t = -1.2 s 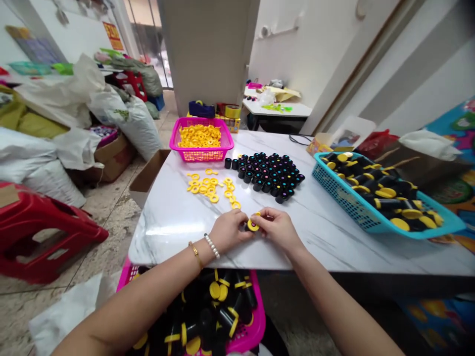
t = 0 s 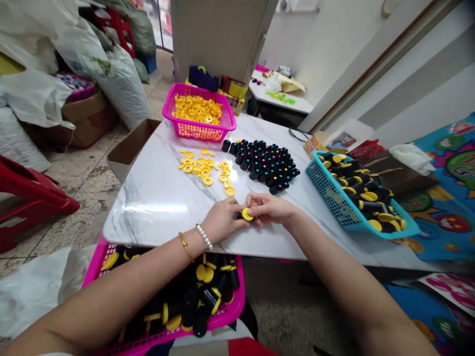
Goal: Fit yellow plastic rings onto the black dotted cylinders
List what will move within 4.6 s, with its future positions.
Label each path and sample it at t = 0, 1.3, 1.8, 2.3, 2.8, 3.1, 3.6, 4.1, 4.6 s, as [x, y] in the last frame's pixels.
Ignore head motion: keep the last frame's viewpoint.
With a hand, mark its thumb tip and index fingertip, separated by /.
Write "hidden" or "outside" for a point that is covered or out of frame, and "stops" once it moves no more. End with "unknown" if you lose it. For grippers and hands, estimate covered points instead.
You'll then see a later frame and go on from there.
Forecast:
black dotted cylinder: hidden hidden hidden [252, 179] [237, 199] [236, 200] [242, 201] [240, 200] [238, 205]
yellow plastic ring: hidden [244, 194] [257, 194] [260, 197] [245, 200] [243, 198] [247, 197] [246, 199] [242, 203]
left hand: [251, 223]/[252, 216] [243, 201]/[244, 201] [261, 172]/[253, 166] [254, 184]/[249, 181] [244, 205]/[243, 201] [242, 206]/[240, 205] [249, 194]/[241, 204] [244, 206]/[246, 200] [247, 209]/[244, 206]
right hand: [250, 212]/[250, 208] [255, 193]/[250, 194] [259, 197]/[259, 186] [261, 202]/[257, 195] [247, 194]/[244, 194] [243, 190]/[245, 193] [244, 190]/[247, 195] [257, 187]/[247, 195] [244, 195]/[243, 198]

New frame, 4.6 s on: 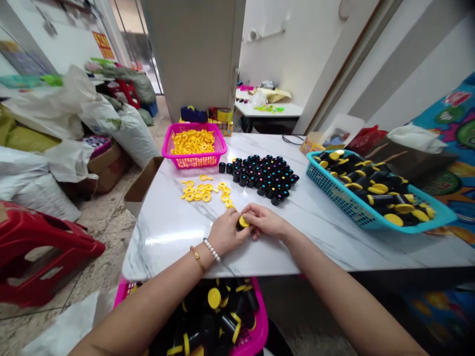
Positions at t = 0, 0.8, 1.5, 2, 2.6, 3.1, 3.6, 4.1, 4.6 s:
black dotted cylinder: [240, 224] [211, 272] hidden hidden hidden hidden hidden hidden hidden
yellow plastic ring: [243, 222] [203, 271] hidden hidden hidden hidden hidden hidden hidden
black dotted cylinder: [222, 167] [222, 167] [222, 167] [222, 167] [233, 207] [234, 219] stops
yellow plastic ring: hidden hidden [226, 202] [237, 209] [240, 208] [250, 207] [237, 217] stops
left hand: [250, 226]/[247, 224] [208, 209]/[207, 199] [221, 206]/[229, 206] [223, 170]/[220, 168] [238, 212]/[237, 205] [242, 226]/[238, 216] [242, 226]/[236, 224] [240, 217]/[240, 225] [243, 226]/[239, 217]
right hand: [242, 214]/[244, 216] [202, 283]/[199, 269] [228, 211]/[234, 202] [238, 214]/[237, 210] [247, 212]/[243, 207] [249, 204]/[249, 207] [234, 208]/[243, 211] stops

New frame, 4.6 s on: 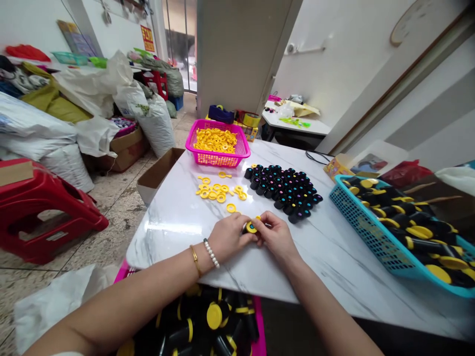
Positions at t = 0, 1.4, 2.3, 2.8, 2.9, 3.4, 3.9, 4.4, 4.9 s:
pink basket of assembled black and yellow pieces: [197, 320] [197, 320] [197, 320] [197, 320] [197, 320] [177, 330] [185, 318] stops
left hand: [257, 239]/[253, 228] [253, 244]/[250, 234] [251, 241]/[245, 233] [147, 328]/[152, 294] [126, 307]/[123, 278] [94, 319]/[92, 293] [172, 330]/[182, 297] [150, 290]/[151, 263] [158, 328]/[164, 291]
right hand: [252, 219]/[258, 226] [251, 223]/[258, 229] [246, 236]/[250, 235] [278, 335]/[279, 329] [275, 322]/[276, 318] [248, 321]/[245, 325] outside/[242, 320] outside/[174, 306] outside/[189, 340]

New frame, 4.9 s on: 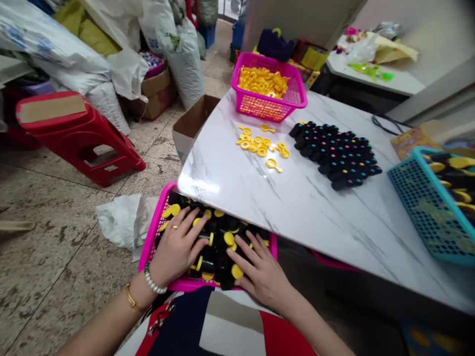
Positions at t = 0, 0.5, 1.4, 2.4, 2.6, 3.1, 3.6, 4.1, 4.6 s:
yellow plastic ring: [272, 163] [272, 163] [297, 179] [309, 181] [325, 188] [306, 180] stops
black dotted cylinder: hidden hidden hidden [311, 168] [320, 203] [299, 180] [296, 181] [302, 186] [302, 181]
left hand: [204, 238]/[209, 216] [209, 236]/[223, 218] [302, 181]/[299, 182] [311, 175]/[309, 165] [316, 206]/[323, 201] [301, 187]/[300, 183] [301, 188]/[299, 184] [313, 179]/[301, 185] [311, 193]/[307, 183]
right hand: [238, 275]/[227, 251] [237, 269]/[231, 246] [310, 184]/[309, 179] [322, 181]/[320, 179] [338, 183]/[333, 182] [321, 171]/[313, 172] [314, 172]/[306, 175] [312, 173]/[308, 180] [322, 172]/[310, 176]

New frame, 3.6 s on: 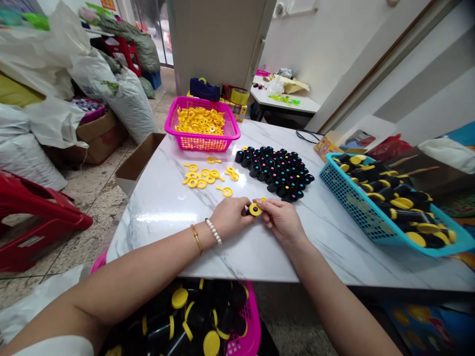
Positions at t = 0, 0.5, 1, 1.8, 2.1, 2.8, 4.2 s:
yellow plastic ring: [255, 209] [257, 212] [256, 209] [260, 212] [259, 218] [261, 221] hidden
black dotted cylinder: [248, 211] [253, 216] [251, 210] [251, 215] [251, 221] [255, 228] hidden
yellow plastic ring: [227, 192] [227, 192] [227, 192] [227, 192] [227, 192] [227, 192] [263, 214]
left hand: [253, 217]/[252, 212] [259, 207]/[252, 214] [262, 222]/[257, 211] [260, 220]/[256, 217] [259, 223]/[256, 220] [260, 231]/[251, 221] [281, 209]/[267, 215]
right hand: [258, 201]/[254, 202] [256, 202]/[257, 208] [264, 199]/[257, 203] [267, 200]/[261, 206] [257, 212]/[258, 212] [253, 228]/[255, 225] [280, 218]/[273, 210]

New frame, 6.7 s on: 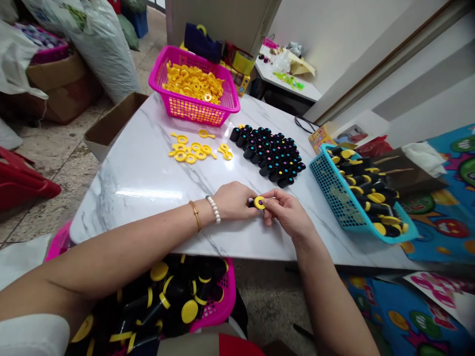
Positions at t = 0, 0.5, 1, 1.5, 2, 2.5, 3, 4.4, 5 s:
left hand: [261, 212]/[259, 210] [263, 202]/[261, 202] [266, 215]/[263, 206] [257, 214]/[255, 208] [260, 210]/[261, 203] [263, 215]/[259, 205] [257, 200]/[260, 200] [196, 297]/[210, 269] [266, 172]/[260, 167]
right hand: [262, 200]/[261, 201] [263, 200]/[264, 202] [277, 204]/[270, 201] [268, 208]/[264, 200] [259, 204]/[263, 203] [258, 207]/[263, 202] [256, 206]/[259, 197] [191, 312]/[202, 281] [288, 177]/[295, 174]

